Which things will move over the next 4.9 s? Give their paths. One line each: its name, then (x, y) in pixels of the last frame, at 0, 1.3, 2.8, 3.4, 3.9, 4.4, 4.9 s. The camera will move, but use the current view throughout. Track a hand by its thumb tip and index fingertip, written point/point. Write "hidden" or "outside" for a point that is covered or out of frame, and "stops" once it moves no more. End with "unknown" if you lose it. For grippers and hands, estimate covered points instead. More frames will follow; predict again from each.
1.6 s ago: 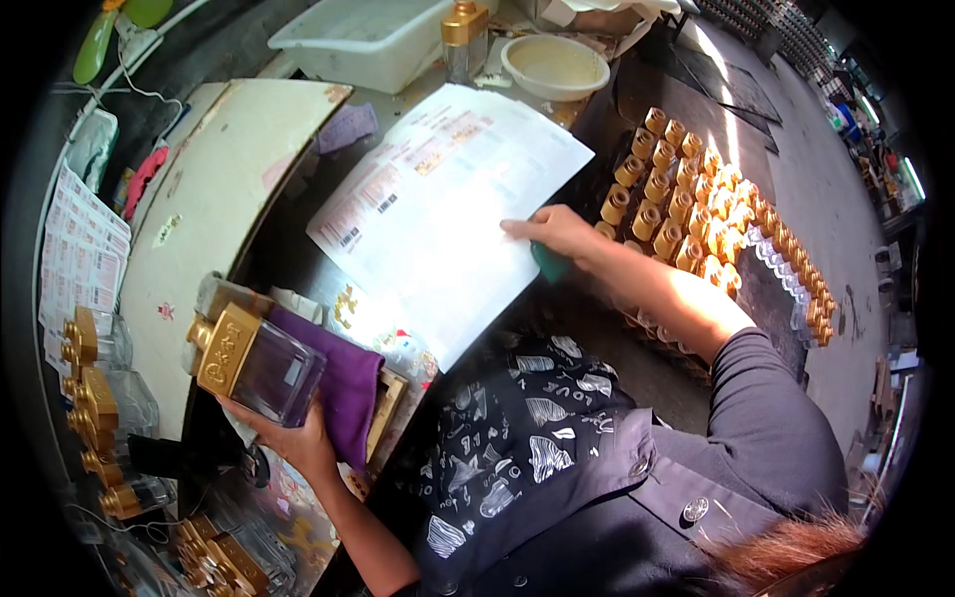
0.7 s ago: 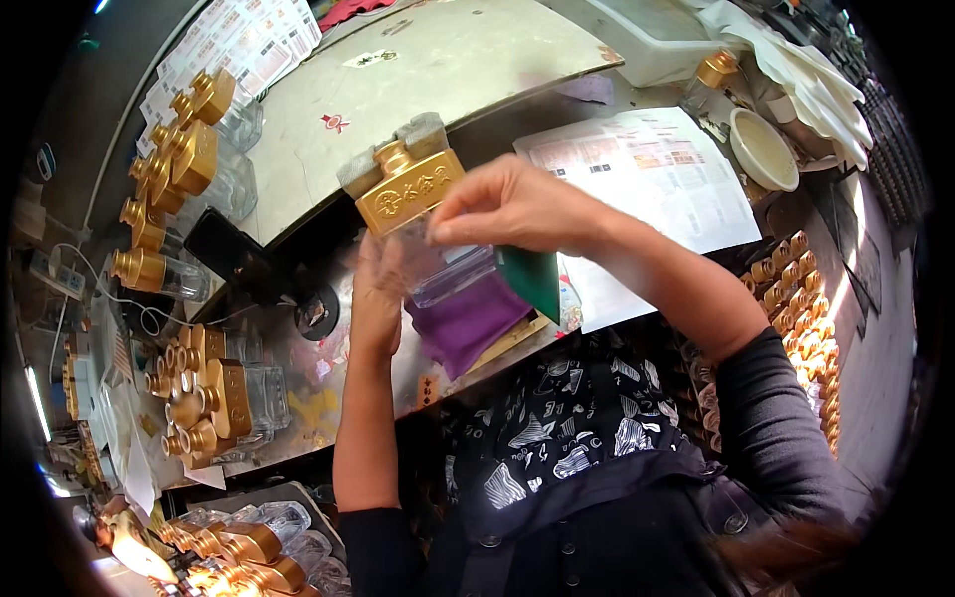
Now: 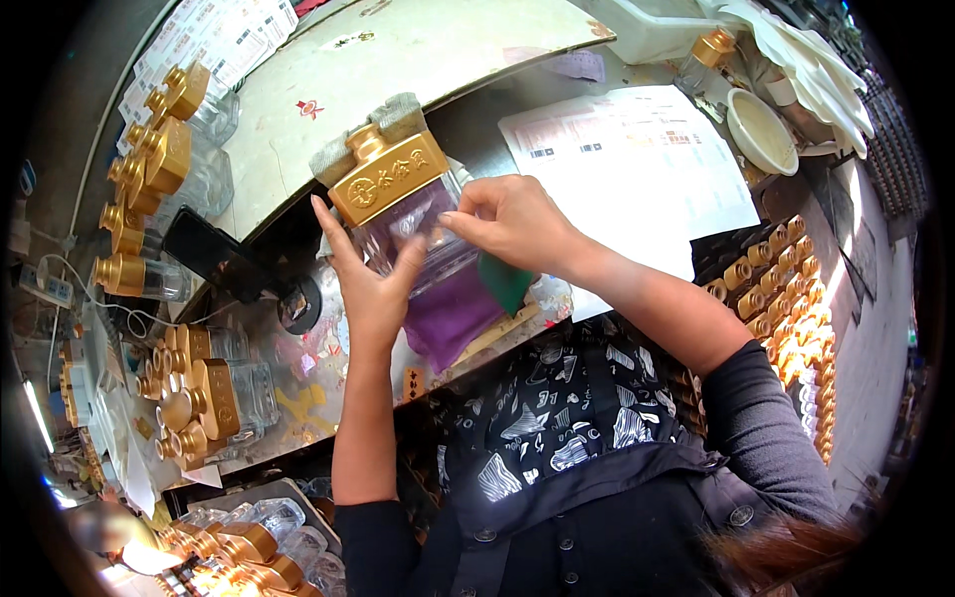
green plastic squeegee: (506, 282) (523, 282) (527, 271) (522, 286) (522, 285) (442, 245) (440, 247)
left hand: (418, 234)/(327, 195) (415, 256)/(352, 215) (358, 235)/(339, 213) (404, 255)/(361, 223) (403, 259)/(362, 225) (383, 234)/(348, 208) (408, 262)/(348, 216)
right hand: (448, 223)/(472, 224) (447, 242)/(464, 231) (468, 212)/(464, 222) (455, 239)/(472, 219) (455, 240)/(471, 218) (445, 243)/(457, 217) (446, 258)/(437, 229)

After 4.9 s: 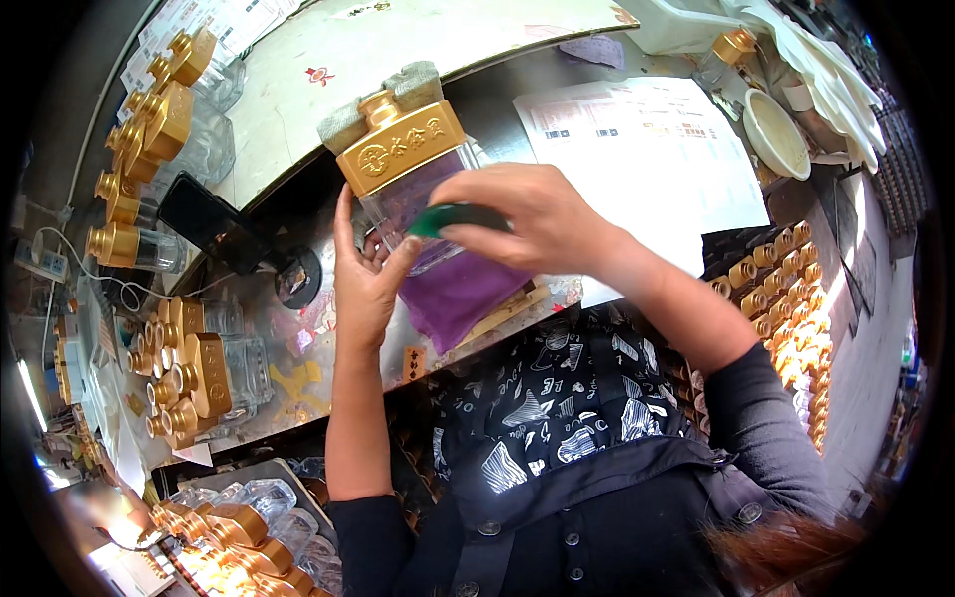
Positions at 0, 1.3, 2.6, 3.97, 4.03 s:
clear glass bottle with gold top: (413, 179) (422, 213) outside outside outside
clear glass bottle with gold top: (207, 69) (207, 69) (187, 97) (403, 184) (403, 184)
green plastic squeegee: (452, 221) (503, 150) outside (629, 205) (628, 212)
transparent decal with gold text: (407, 204) (434, 233) hidden hidden hidden
left hand: (415, 236)/(352, 187) (374, 209)/(368, 185) (164, 63)/(159, 69) (292, 152)/(282, 122) (289, 170)/(273, 137)
right hand: (458, 233)/(450, 202) (393, 129)/(389, 107) outside (634, 159)/(613, 132) (633, 167)/(612, 141)

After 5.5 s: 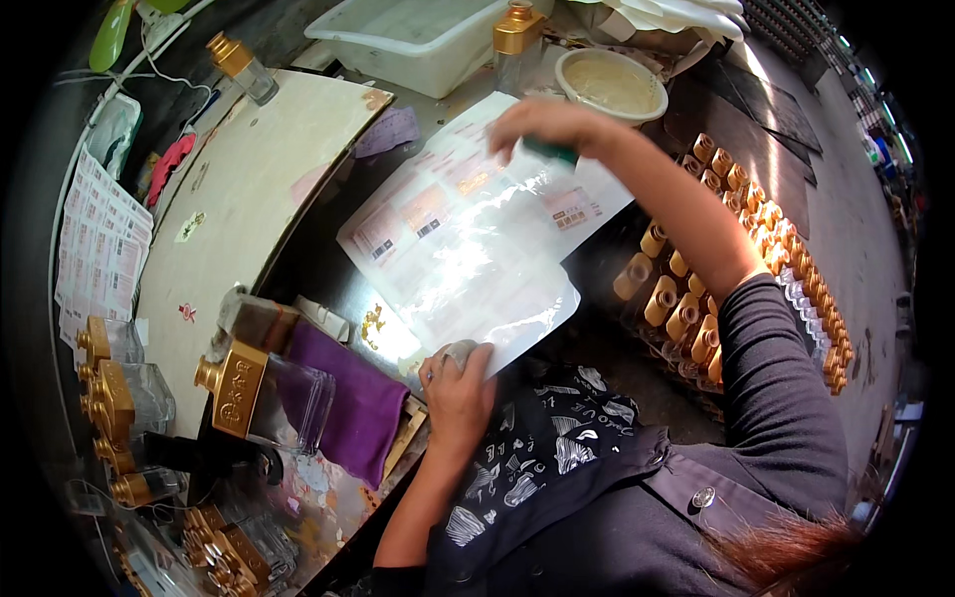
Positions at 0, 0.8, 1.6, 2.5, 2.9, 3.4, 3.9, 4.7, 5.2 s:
clear glass bottle with gold top: (269, 397) (269, 397) (282, 364) (291, 352) (292, 354) (291, 353) (287, 390) stops
green plastic squeegee: (549, 148) hidden hidden (600, 270) (520, 313) (510, 311) (446, 344) (371, 380) (390, 403)
small barcode decal: hidden (528, 280) hidden hidden hidden hidden (288, 406) (295, 394) (317, 411)
left hand: (487, 377)/(488, 347) (488, 371)/(492, 344) (269, 383)/(253, 369) (280, 379)/(263, 366) (270, 378)/(255, 355) (277, 383)/(260, 363) (254, 413)/(260, 377) (283, 413)/(254, 386) (301, 417)/(260, 388)
right hand: (501, 133)/(497, 145) (589, 295)/(551, 263) (605, 293)/(567, 265) (508, 237)/(481, 245) (413, 293)/(394, 262) (407, 297)/(389, 260) (364, 388)/(301, 398) (284, 373)/(307, 334) (316, 405)/(311, 355)

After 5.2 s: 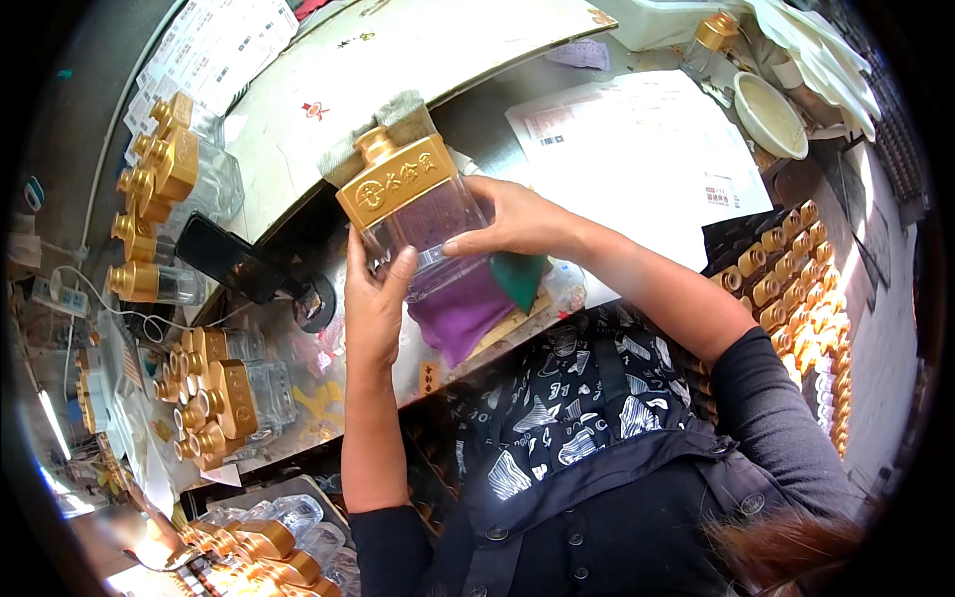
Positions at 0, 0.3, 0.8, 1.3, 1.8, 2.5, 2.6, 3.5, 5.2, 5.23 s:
green plastic squeegee: (519, 278) (520, 273) (510, 260) (526, 281) (525, 285) (529, 292) (528, 292) (528, 230) (433, 154) (431, 156)
small barcode decal: (428, 258) (434, 257) (429, 252) (441, 255) (442, 259) stops
left hand: (417, 252)/(368, 212) (414, 242)/(373, 204) (403, 224)/(370, 199) (426, 261)/(380, 214) (421, 257)/(379, 217) (422, 266)/(372, 226) (423, 266)/(373, 227) (423, 269)/(378, 230) (456, 280)/(412, 248) (455, 278)/(412, 250)
right hand: (448, 244)/(446, 201) (448, 231)/(451, 196) (435, 213)/(448, 197) (457, 241)/(451, 210) (461, 244)/(454, 207) (462, 242)/(457, 208) (462, 243)/(458, 208) (510, 175)/(500, 183) (368, 114)/(386, 120) (363, 124)/(381, 123)

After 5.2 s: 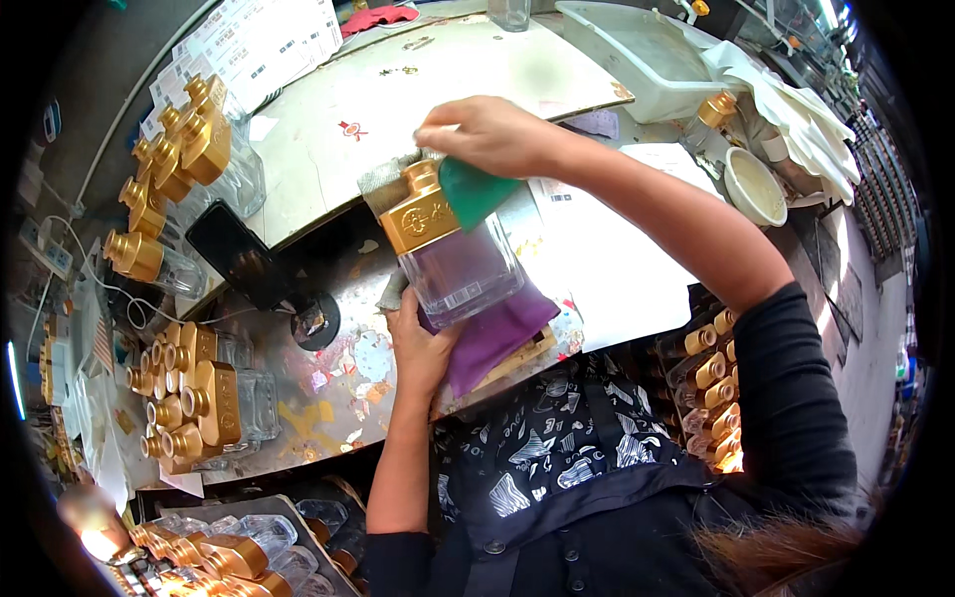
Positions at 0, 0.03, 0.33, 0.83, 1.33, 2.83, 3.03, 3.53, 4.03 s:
clear glass bottle with gold top: (446, 249) (447, 248) (443, 249) (429, 239) (423, 240) (443, 241) (447, 234) stops
green plastic squeegee: (473, 193) (469, 194) (475, 169) (724, 271) (686, 315) (509, 240) (556, 274) (538, 293) (554, 328)
small barcode decal: (463, 296) (463, 294) (468, 279) (447, 271) (439, 270) (465, 269) (470, 267) hidden hidden
transparent decal with gold text: hidden hidden hidden (704, 252) (695, 259) hidden (456, 250) (460, 243) (473, 268)
left hand: (464, 315)/(425, 279) (464, 313)/(425, 281) (477, 310)/(451, 264) (403, 278)/(365, 256) (404, 275)/(363, 255) (436, 273)/(400, 235) (427, 254)/(399, 225) (444, 260)/(423, 226) (452, 253)/(436, 254)
right hand: (426, 143)/(432, 153) (418, 151)/(426, 154) (414, 134)/(423, 151) (727, 225)/(721, 227) (701, 272)/(693, 285) (445, 196)/(451, 180) (480, 224)/(494, 217) (491, 240)/(500, 223) (507, 287)/(495, 216)

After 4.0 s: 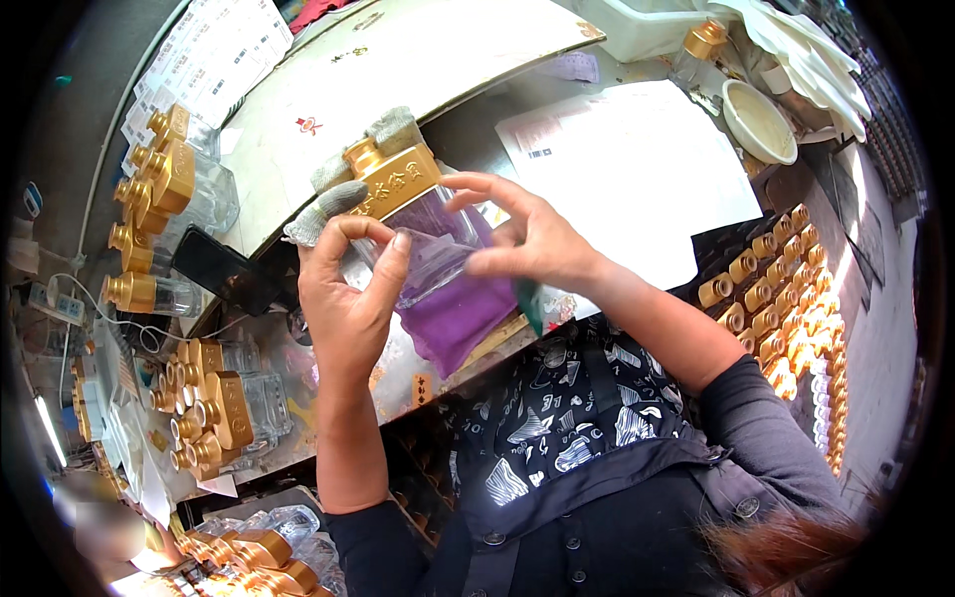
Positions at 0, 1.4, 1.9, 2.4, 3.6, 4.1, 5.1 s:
green plastic squeegee: (528, 303) (521, 275) (525, 288) (524, 289) (531, 297) (425, 250) (446, 337)
transparent decal with gold text: (430, 251) (408, 244) (412, 245) (412, 245) (417, 252) (400, 252) (417, 239)
left hand: (401, 240)/(386, 243) (409, 267)/(358, 228) (411, 276)/(371, 236) (401, 276)/(370, 242) (405, 281)/(371, 251) (406, 278)/(373, 251) (314, 312)/(319, 283)
right hand: (468, 266)/(452, 190) (441, 241)/(454, 206) (453, 247)/(462, 225) (458, 246)/(464, 222) (462, 244)/(474, 236) (434, 257)/(442, 222) (461, 326)/(464, 322)

